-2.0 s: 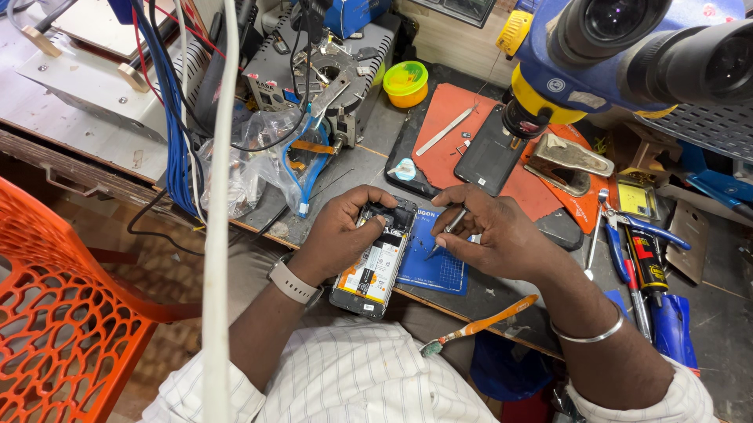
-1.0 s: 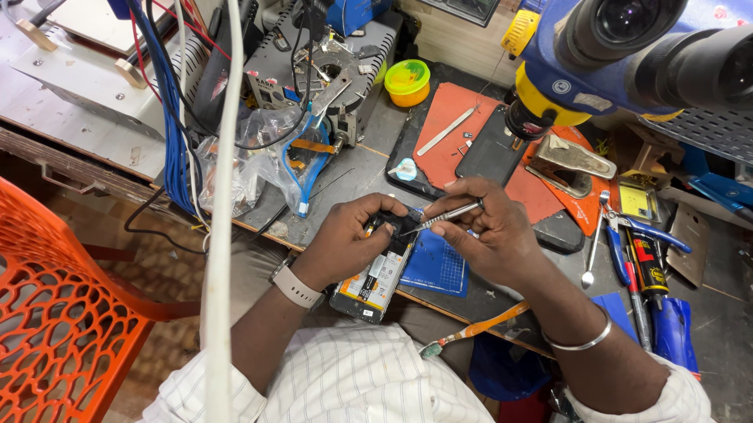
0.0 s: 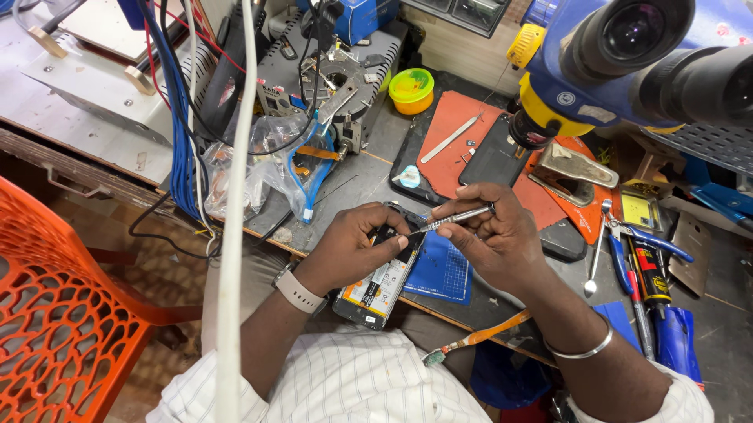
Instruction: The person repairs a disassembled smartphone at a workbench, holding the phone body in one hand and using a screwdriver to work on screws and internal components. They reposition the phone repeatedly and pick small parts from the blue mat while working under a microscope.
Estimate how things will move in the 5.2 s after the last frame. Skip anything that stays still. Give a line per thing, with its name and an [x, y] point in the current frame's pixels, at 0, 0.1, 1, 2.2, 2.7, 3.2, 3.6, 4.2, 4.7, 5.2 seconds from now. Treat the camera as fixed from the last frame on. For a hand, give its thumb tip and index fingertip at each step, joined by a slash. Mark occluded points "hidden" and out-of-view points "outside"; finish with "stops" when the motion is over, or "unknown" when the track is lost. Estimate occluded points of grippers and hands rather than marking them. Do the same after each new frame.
opened smartphone with exposed battery: [381, 268] [381, 268] [380, 267] [383, 271] [383, 273] [383, 274] [376, 264] [366, 255] [379, 263] [379, 265]
silver precision screwdriver: [453, 219] [453, 218] [455, 219] [436, 236] [437, 230] [435, 231] [466, 211] [457, 230] [470, 213] [454, 218]
left hand: [405, 244]/[404, 235] [405, 244]/[403, 236] [406, 244]/[405, 237] [391, 237]/[409, 218] [390, 237]/[410, 217] [394, 236]/[411, 218] [386, 226]/[400, 205] [373, 218]/[387, 197] [390, 227]/[401, 221] [405, 251]/[403, 243]
right hand: [448, 231]/[461, 195] [448, 231]/[461, 195] [448, 233]/[462, 196] [422, 248]/[434, 211] [426, 243]/[437, 206] [429, 244]/[434, 210] [448, 227]/[460, 182] [449, 245]/[444, 205] [461, 223]/[466, 182] [449, 231]/[460, 190]

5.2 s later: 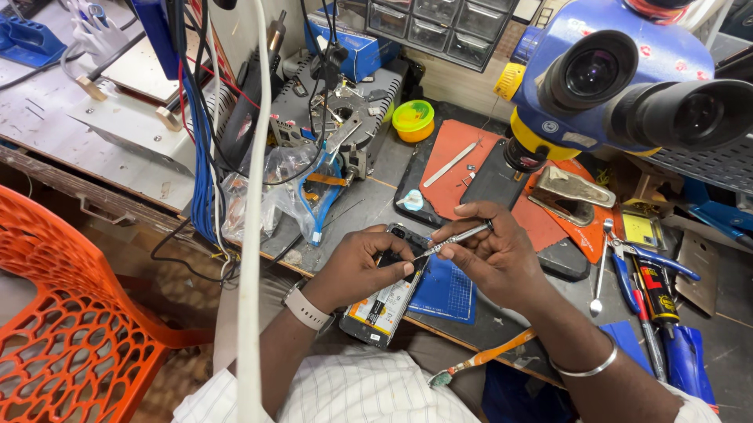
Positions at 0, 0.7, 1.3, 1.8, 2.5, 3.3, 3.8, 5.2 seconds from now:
opened smartphone with exposed battery: [385, 286] [385, 286] [390, 296] [390, 296] [390, 297] [389, 291] [371, 268] [383, 280]
silver precision screwdriver: [455, 239] [453, 245] [440, 256] [431, 257] [430, 251] [447, 239] [466, 240] [478, 225]
left hand: [410, 272]/[408, 264] [411, 270]/[410, 262] [403, 272]/[420, 242] [405, 270]/[422, 236] [391, 263]/[416, 238] [392, 256]/[415, 235] [371, 233]/[380, 208] [391, 251]/[400, 214]
right hand: [452, 252]/[460, 211] [448, 256]/[457, 219] [431, 265]/[440, 234] [416, 269]/[431, 231] [417, 263]/[424, 227] [432, 248]/[449, 208] [457, 251]/[458, 214] [466, 236]/[481, 198]

